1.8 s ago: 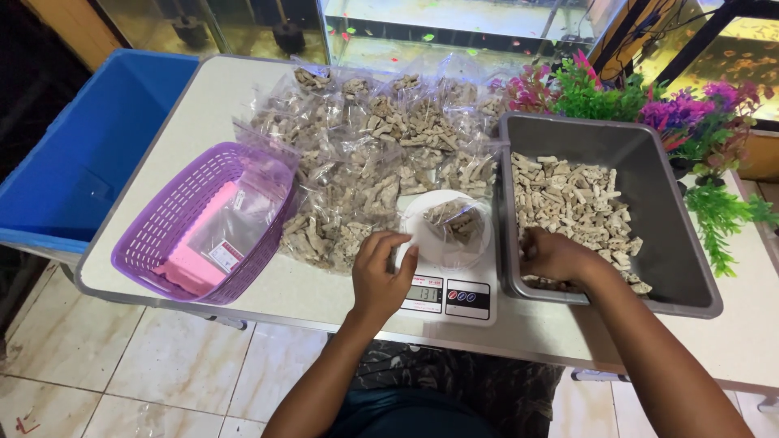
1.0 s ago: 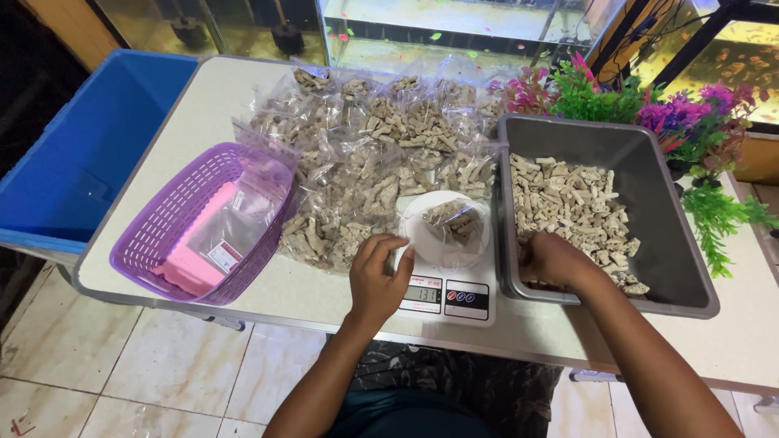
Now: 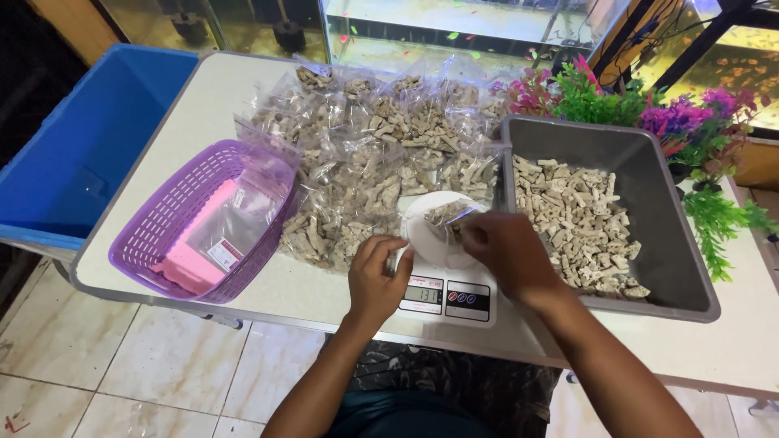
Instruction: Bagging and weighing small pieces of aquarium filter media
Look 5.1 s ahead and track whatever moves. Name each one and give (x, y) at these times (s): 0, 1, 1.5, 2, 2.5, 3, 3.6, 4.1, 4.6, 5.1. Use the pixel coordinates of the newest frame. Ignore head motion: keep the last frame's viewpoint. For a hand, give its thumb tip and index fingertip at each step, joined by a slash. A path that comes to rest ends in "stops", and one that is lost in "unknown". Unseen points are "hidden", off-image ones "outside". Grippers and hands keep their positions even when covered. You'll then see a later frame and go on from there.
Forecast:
clear plastic bag of coral filter media: (448, 220) (448, 220) (448, 220) (448, 220) (448, 220) (454, 223) (467, 224) (464, 224) (458, 231) (456, 233)
left hand: (410, 251)/(406, 245) (407, 250)/(404, 244) (412, 250)/(408, 244) (411, 251)/(408, 245) (418, 253)/(414, 248) (416, 252)/(412, 248) (454, 223)/(441, 242) (446, 217)/(435, 236) (445, 235)/(424, 254) (428, 240)/(408, 268)
right hand: (462, 241)/(469, 246) (575, 283)/(591, 247) (591, 283)/(586, 268) (583, 271)/(580, 265) (472, 258)/(471, 236) (479, 227)/(466, 203) (493, 224)/(492, 203) (489, 214)/(494, 212) (532, 226)/(535, 216) (571, 273)/(589, 237)

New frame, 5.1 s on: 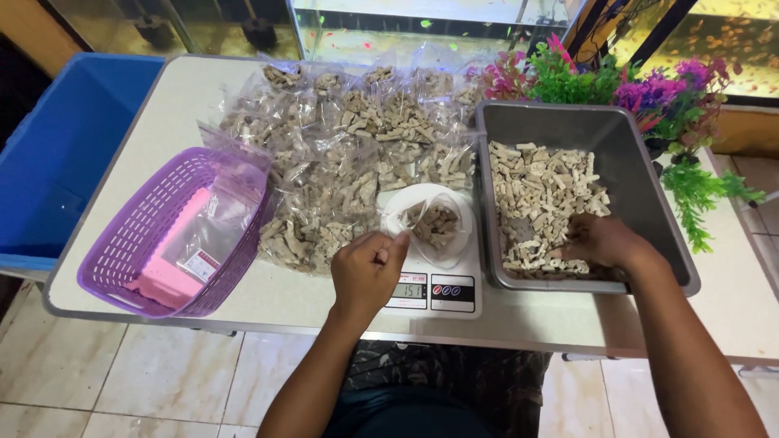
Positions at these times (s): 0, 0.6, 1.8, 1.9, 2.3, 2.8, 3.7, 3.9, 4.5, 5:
small handful of beige coral pieces: hidden hidden (555, 237) (554, 236) (558, 222) hidden hidden hidden hidden hidden
right hand: (555, 257)/(572, 218) (541, 257)/(558, 243) (551, 256)/(554, 236) (555, 253)/(554, 238) (560, 239)/(558, 223) (449, 247)/(449, 229) (561, 270)/(579, 240) (562, 274)/(582, 262) (573, 276)/(564, 264) (569, 272)/(566, 265)

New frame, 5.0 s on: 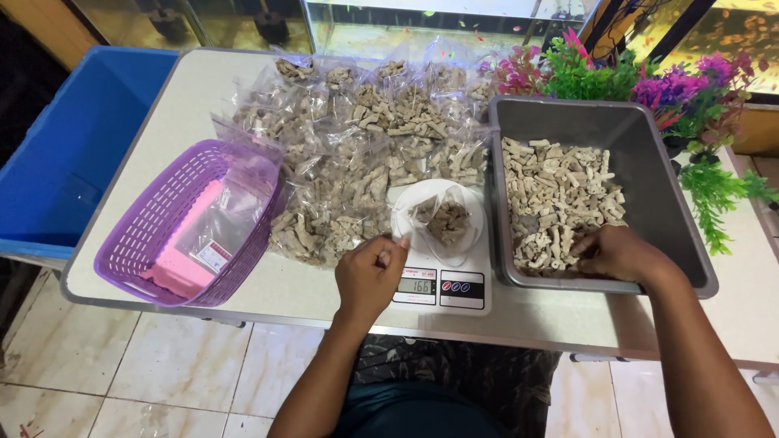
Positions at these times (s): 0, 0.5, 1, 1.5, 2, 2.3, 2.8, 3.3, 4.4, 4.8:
small handful of beige coral pieces: (576, 253) (577, 231) hidden hidden hidden hidden hidden hidden hidden hidden
small handful of beige coral pieces: hidden hidden hidden hidden hidden (555, 240) (569, 226) (558, 211) hidden hidden
left hand: (405, 241)/(390, 266) (406, 241)/(390, 266) (402, 241)/(394, 260) (403, 242)/(394, 262) (406, 242)/(397, 260) (404, 240)/(389, 267) (404, 239)/(387, 265) (400, 241)/(387, 267) (401, 240)/(392, 260) (437, 238)/(419, 227)
right hand: (581, 271)/(578, 264) (576, 241)/(568, 226) (456, 219)/(445, 196) (542, 212)/(559, 182) (542, 267)/(543, 239) (555, 264)/(549, 243) (570, 243)/(560, 227) (547, 227)/(549, 211) (453, 228)/(443, 199) (468, 236)/(448, 212)

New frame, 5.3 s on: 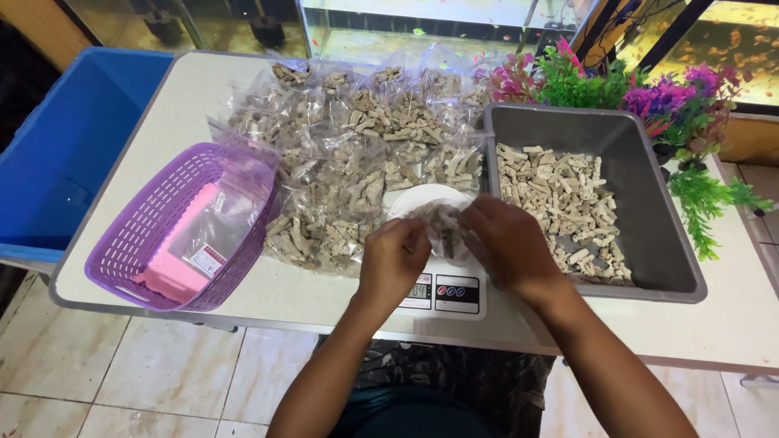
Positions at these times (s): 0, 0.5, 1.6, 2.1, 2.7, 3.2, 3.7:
clear plastic bag of coral filter media: (443, 230) (432, 227) (436, 228) (440, 230) (418, 167) (420, 128) (422, 121)
left hand: (422, 236)/(426, 227) (414, 237)/(419, 230) (407, 241)/(407, 241) (437, 264)/(441, 193) (428, 180)/(413, 134) (424, 142)/(406, 103) (421, 129)/(399, 91)
right hand: (467, 235)/(466, 228) (453, 245)/(448, 243) (540, 274)/(547, 259) (472, 277)/(453, 211) (446, 161)/(442, 158) (448, 123)/(439, 133) (452, 122)/(452, 95)

